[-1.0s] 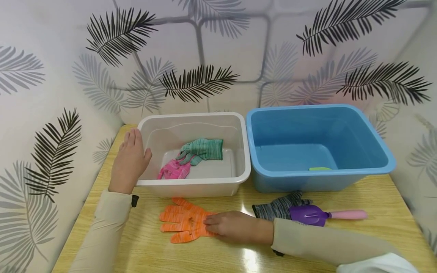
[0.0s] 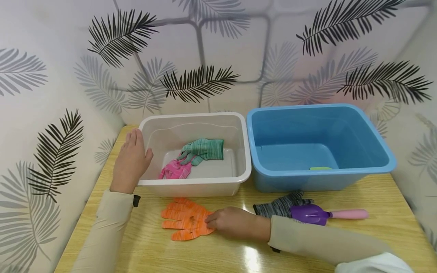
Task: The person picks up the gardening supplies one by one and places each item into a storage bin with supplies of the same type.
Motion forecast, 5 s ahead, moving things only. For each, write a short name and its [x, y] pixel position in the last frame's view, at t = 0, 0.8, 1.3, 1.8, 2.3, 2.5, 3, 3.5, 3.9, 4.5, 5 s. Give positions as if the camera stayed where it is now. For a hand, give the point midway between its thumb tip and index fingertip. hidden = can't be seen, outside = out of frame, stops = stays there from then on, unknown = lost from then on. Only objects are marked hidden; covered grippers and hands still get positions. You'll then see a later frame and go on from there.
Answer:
orange glove: [191, 220] [192, 220] [194, 221] [195, 219] [198, 217] [199, 217] [202, 218] [201, 198] [195, 178] [186, 158] [183, 140]
right hand: [212, 221] [212, 219] [214, 218] [215, 214] [215, 213] [215, 212] [215, 209] [216, 188] [214, 162] [206, 142] [197, 126]

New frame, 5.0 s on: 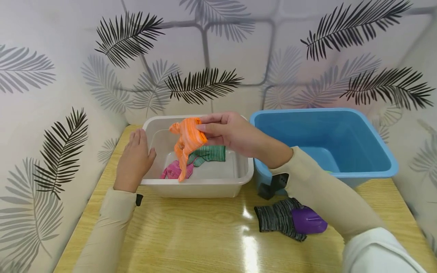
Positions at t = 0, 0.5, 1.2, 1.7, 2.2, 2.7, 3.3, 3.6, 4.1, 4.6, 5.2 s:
orange glove: [187, 141] [181, 131] [180, 132] [180, 135] [182, 139] [184, 143] [183, 143] [183, 143] [200, 147] stops
right hand: [201, 128] [191, 119] [188, 121] [188, 126] [189, 129] [192, 131] [192, 125] [192, 124] [193, 120] [191, 120] [195, 114]

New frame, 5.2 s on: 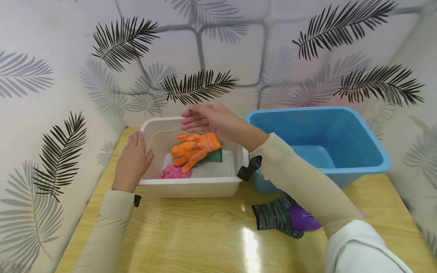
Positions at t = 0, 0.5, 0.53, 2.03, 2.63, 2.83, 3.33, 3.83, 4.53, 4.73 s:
gray and black striped glove: [277, 215] [277, 215] [277, 215] [277, 215] [285, 204] [285, 204] [286, 204] [283, 206] [269, 214] [266, 211]
purple trowel with pink handle: [312, 219] [312, 219] [312, 219] [312, 219] [312, 219] [312, 219] [312, 219] [323, 207] [309, 210] [297, 211]
right hand: [190, 114] [216, 137] [218, 139] [253, 208] [255, 211] [256, 208] [255, 205] [254, 199] [261, 191] [262, 191]

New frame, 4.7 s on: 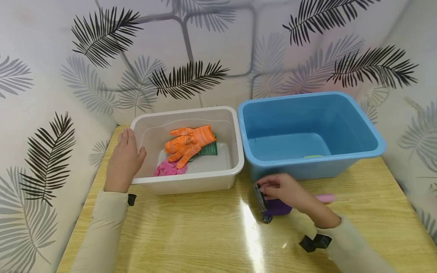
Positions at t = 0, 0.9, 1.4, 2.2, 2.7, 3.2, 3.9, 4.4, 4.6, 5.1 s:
gray and black striped glove: [262, 203] [254, 198] [257, 188] [192, 151] [165, 138] [167, 133] [159, 137] [159, 142] [160, 144] [162, 145]
purple trowel with pink handle: [291, 205] [265, 206] stops
right hand: [257, 183] [262, 178] [263, 166] [205, 130] [177, 113] [174, 113] [168, 121] [166, 127] [167, 128] [173, 127]

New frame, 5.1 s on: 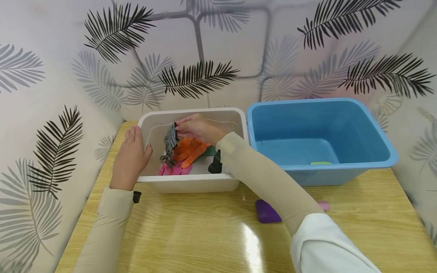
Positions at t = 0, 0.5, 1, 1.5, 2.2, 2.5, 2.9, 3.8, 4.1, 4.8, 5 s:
right hand: [181, 127] [183, 124] [183, 125] [184, 116] [238, 99] [276, 103] [335, 105] [361, 106] [363, 107] unknown

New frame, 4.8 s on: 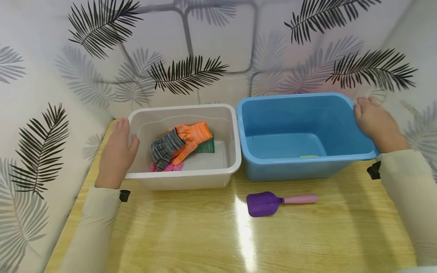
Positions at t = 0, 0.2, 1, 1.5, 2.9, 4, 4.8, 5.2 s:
purple trowel with pink handle: [281, 201] [281, 201] [281, 201] [281, 201] [298, 195] [302, 188] [326, 169] [336, 127]
left hand: [139, 127] [137, 124] [246, 159] [293, 195] [298, 192] [307, 185] [330, 169] [336, 128]

